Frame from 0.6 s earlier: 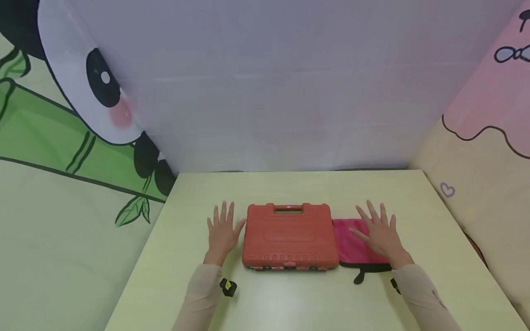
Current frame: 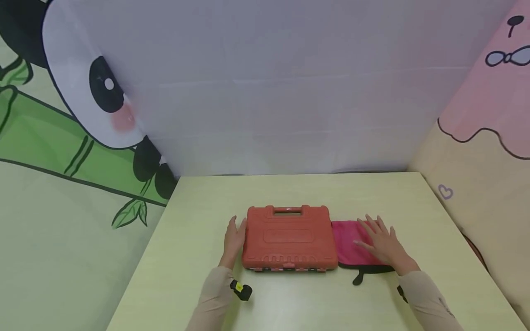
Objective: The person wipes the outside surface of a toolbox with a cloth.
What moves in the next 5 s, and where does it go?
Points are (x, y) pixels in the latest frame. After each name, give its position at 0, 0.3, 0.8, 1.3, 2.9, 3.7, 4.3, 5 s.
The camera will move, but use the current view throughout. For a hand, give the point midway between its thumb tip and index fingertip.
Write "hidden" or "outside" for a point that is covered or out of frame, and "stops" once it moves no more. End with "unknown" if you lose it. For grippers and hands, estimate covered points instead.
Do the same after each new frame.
pink cloth with black trim: (360, 244) (360, 244) (363, 243) (360, 237) hidden (317, 242) (299, 242) (276, 244)
left hand: (232, 217) (245, 222) (246, 221) (243, 221) stops
right hand: (348, 231) (351, 252) (356, 255) (355, 246) unknown

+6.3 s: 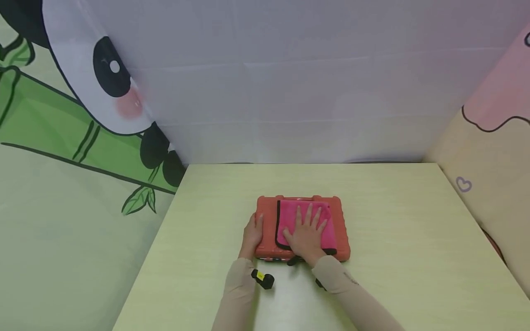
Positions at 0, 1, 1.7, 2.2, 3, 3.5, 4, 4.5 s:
pink cloth with black trim: (305, 226) (332, 225) (313, 224) (299, 224) (291, 224) (305, 221) (331, 220) (336, 223)
right hand: (282, 216) (309, 215) unknown

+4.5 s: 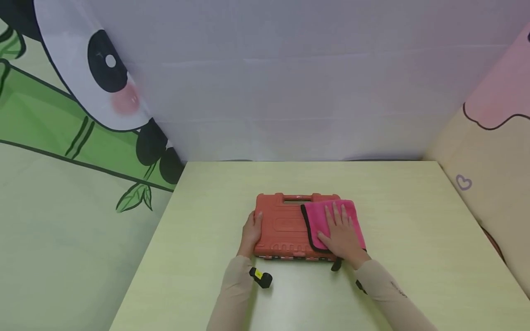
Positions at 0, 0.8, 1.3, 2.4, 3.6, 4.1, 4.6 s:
pink cloth with black trim: (333, 227) (342, 230) (343, 240) (333, 214) (336, 221) (337, 237) (340, 251)
right hand: (314, 219) (339, 226) (337, 233) (327, 207) (331, 219) (332, 237) (332, 253)

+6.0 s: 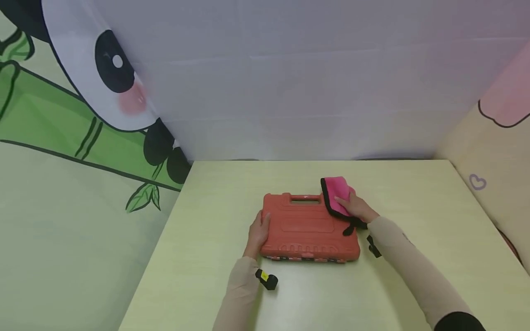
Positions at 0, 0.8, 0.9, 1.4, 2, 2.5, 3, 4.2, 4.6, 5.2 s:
pink cloth with black trim: (339, 199) (325, 194) (320, 194) (309, 192) (278, 199) (288, 196) (316, 196) (323, 193) (305, 193) (276, 197)
right hand: (333, 193) (311, 192) (305, 191) (294, 189) (263, 193) (273, 192) (303, 197) (306, 188) (292, 188) (260, 191)

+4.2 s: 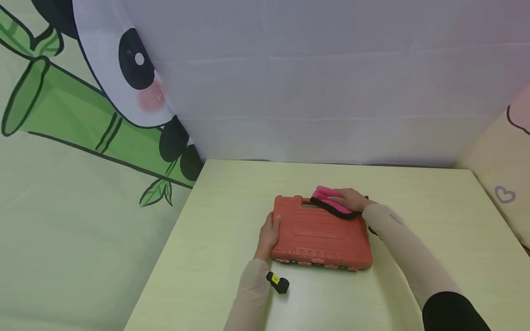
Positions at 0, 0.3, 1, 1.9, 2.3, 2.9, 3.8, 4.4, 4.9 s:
pink cloth with black trim: (335, 201) (317, 200) (286, 202) (322, 201) (340, 202) (360, 207) (350, 229) (355, 242) (362, 254)
right hand: (318, 195) (303, 194) (271, 195) (308, 201) (324, 197) (345, 199) (333, 223) (334, 244) (336, 254)

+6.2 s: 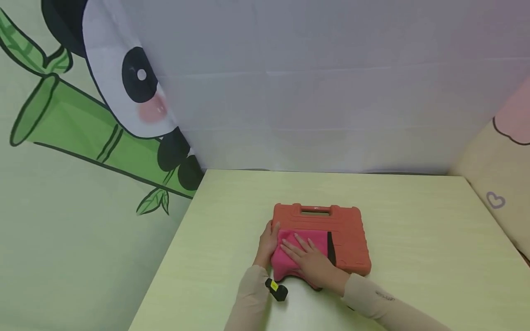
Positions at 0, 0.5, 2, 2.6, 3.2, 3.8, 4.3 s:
pink cloth with black trim: (302, 257) (317, 259) (339, 262) (319, 261) (298, 263) (324, 275) (351, 275)
left hand: (269, 220) (265, 219) (264, 220) (266, 220) (263, 222) stops
right hand: (279, 257) (294, 259) (313, 262) (293, 260) (273, 260) (299, 271) (324, 271)

